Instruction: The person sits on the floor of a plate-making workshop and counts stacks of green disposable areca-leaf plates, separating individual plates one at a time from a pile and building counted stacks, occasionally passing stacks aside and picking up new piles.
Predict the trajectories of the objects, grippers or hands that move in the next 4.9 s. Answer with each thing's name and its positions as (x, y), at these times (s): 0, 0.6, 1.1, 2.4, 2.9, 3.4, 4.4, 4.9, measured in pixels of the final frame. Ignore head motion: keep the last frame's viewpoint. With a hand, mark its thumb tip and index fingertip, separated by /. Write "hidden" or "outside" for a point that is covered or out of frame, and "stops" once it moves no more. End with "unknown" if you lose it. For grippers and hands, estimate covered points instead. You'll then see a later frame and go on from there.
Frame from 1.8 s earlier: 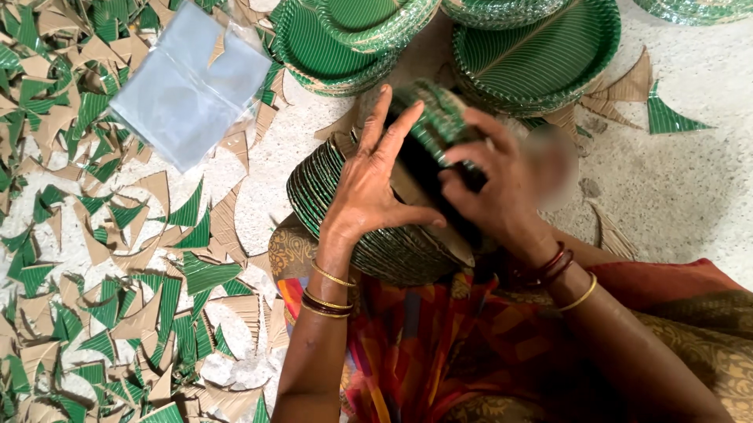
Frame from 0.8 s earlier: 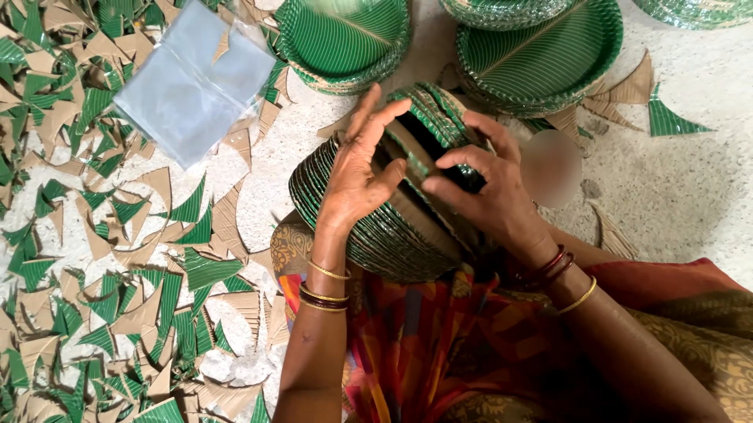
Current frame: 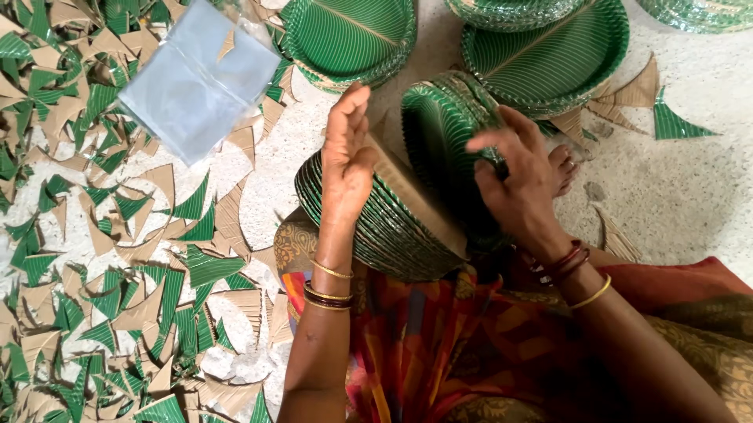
large stack of green plates: (376, 214) (380, 213) (384, 210) (397, 196) stops
smaller stack of green plates: (454, 153) (437, 147) (434, 147) (440, 146) (444, 143) (443, 148) (438, 147) (433, 147)
left hand: (370, 162)/(363, 91) (384, 166)/(377, 93) (388, 153)/(380, 87) (394, 171)/(342, 135) (404, 169)/(372, 127) (400, 173)/(372, 132) (401, 168)/(375, 131) (401, 167)/(374, 129)
right hand: (482, 165)/(475, 147) (448, 183)/(450, 164) (413, 201)/(428, 175) (422, 197)/(446, 175) (424, 194)/(447, 172) (452, 179)/(457, 166) (442, 186)/(433, 172) (439, 187)/(429, 169)

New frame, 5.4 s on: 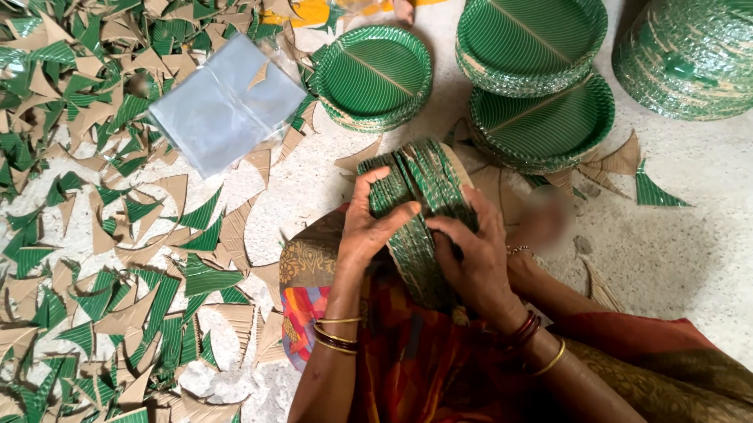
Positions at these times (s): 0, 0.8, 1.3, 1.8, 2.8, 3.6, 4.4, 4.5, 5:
large stack of green plates: (405, 229) (409, 236) (407, 237) (407, 237) (389, 238) (404, 256) (381, 222) (389, 229) (399, 212)
smaller stack of green plates: (444, 194) (447, 209) (446, 209) (446, 207) (639, 114) (488, 182) (513, 174) (509, 175) (542, 183)
left hand: (414, 208)/(390, 171) (416, 204)/(391, 174) (417, 202)/(391, 172) (414, 204)/(388, 172) (361, 216)/(353, 202) (354, 257)/(332, 232) (373, 207)/(367, 194) (390, 194)/(405, 188) (390, 206)/(362, 149)
right hand: (439, 237)/(433, 221) (443, 238)/(455, 206) (439, 237)/(456, 204) (439, 233)/(459, 202) (683, 189)/(742, 169) (559, 197)/(583, 162) (587, 179)/(626, 130) (579, 171)/(603, 119) (614, 146)/(648, 89)

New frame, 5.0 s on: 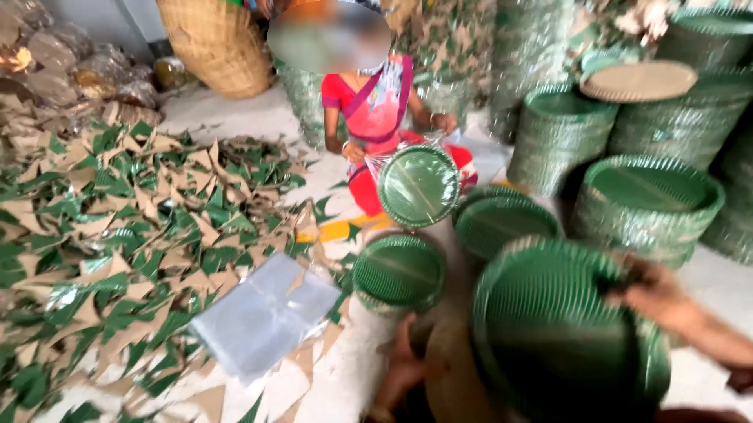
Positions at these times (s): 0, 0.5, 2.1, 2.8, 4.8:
large stack of green plates: (453, 374) (448, 381) (349, 319) (412, 346) (443, 343)
smaller stack of green plates: (571, 335) (558, 266) (498, 280) hidden (573, 242)
left hand: (444, 367)/(411, 317) (390, 363)/(380, 348) (326, 336)/(325, 312) (367, 344)/(362, 338) (411, 353)/(413, 349)
right hand: (613, 296)/(614, 256) (604, 238)/(607, 209) (536, 290)/(514, 244) unknown

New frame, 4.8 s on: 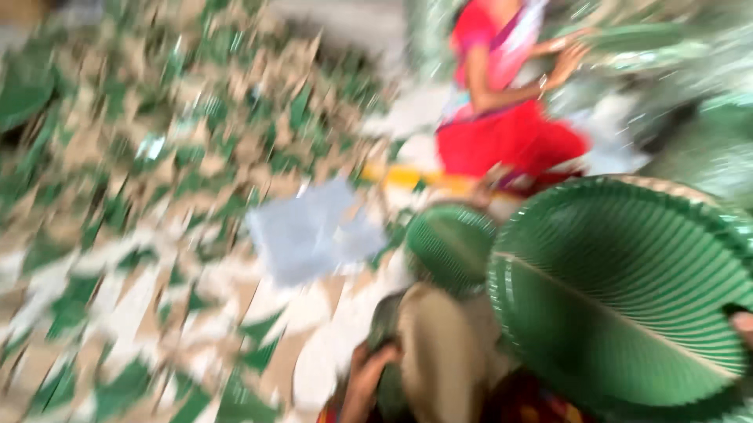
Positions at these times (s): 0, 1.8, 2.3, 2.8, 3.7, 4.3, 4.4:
large stack of green plates: (426, 355) hidden hidden (372, 402) (332, 388) stops
smaller stack of green plates: (624, 300) (743, 330) (547, 344) (465, 367) (407, 313) (421, 349) (431, 347)
right hand: (732, 314)/(703, 310) outside (515, 383)/(541, 359) (445, 404)/(481, 359) (430, 342)/(422, 300) (440, 386)/(441, 345) (452, 377)/(453, 337)

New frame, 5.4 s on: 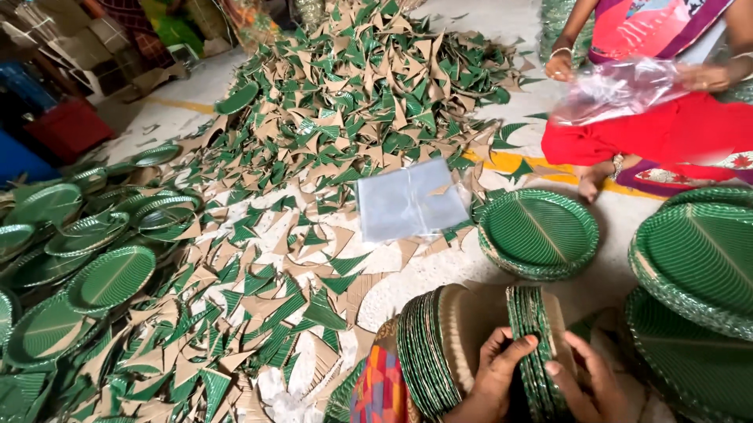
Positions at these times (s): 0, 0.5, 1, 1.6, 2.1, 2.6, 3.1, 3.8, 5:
smaller stack of green plates: (539, 352) (539, 350) (541, 351) (556, 379) (551, 364) (553, 370) (569, 366) (578, 324) (584, 320)
left hand: (532, 340)/(528, 337) (543, 358)/(528, 338) (547, 362)/(529, 338) (560, 381)/(547, 352) (546, 365)/(534, 345) (543, 377)/(526, 335) (571, 378)/(543, 341) (585, 347)/(536, 312) (592, 340)/(543, 305)
right hand: (551, 379)/(554, 352) (559, 374)/(569, 334) (547, 383)/(572, 336) (571, 395)/(597, 351) (681, 394)/(678, 376) outside (686, 391)/(679, 388) (621, 362)/(625, 362) (626, 354)/(627, 349)

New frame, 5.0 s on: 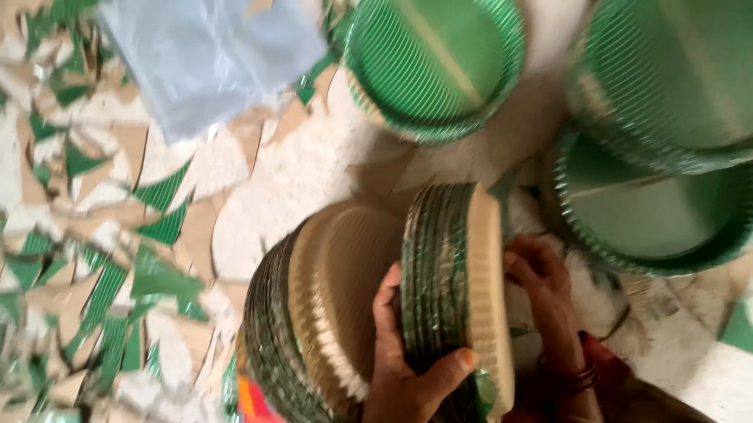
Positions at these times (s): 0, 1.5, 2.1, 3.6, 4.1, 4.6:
smaller stack of green plates: (456, 300) (428, 355) (433, 384) (446, 380) stops
left hand: (464, 354)/(405, 270) (432, 373)/(397, 299) (436, 391)/(400, 298) (443, 378)/(422, 313) (441, 389)/(426, 328) (447, 392)/(432, 330)
right hand: (513, 260)/(515, 244) (455, 390)/(492, 332) (471, 369)/(500, 305) (462, 347)/(487, 329) (483, 344)/(483, 337) (488, 342)/(479, 332)

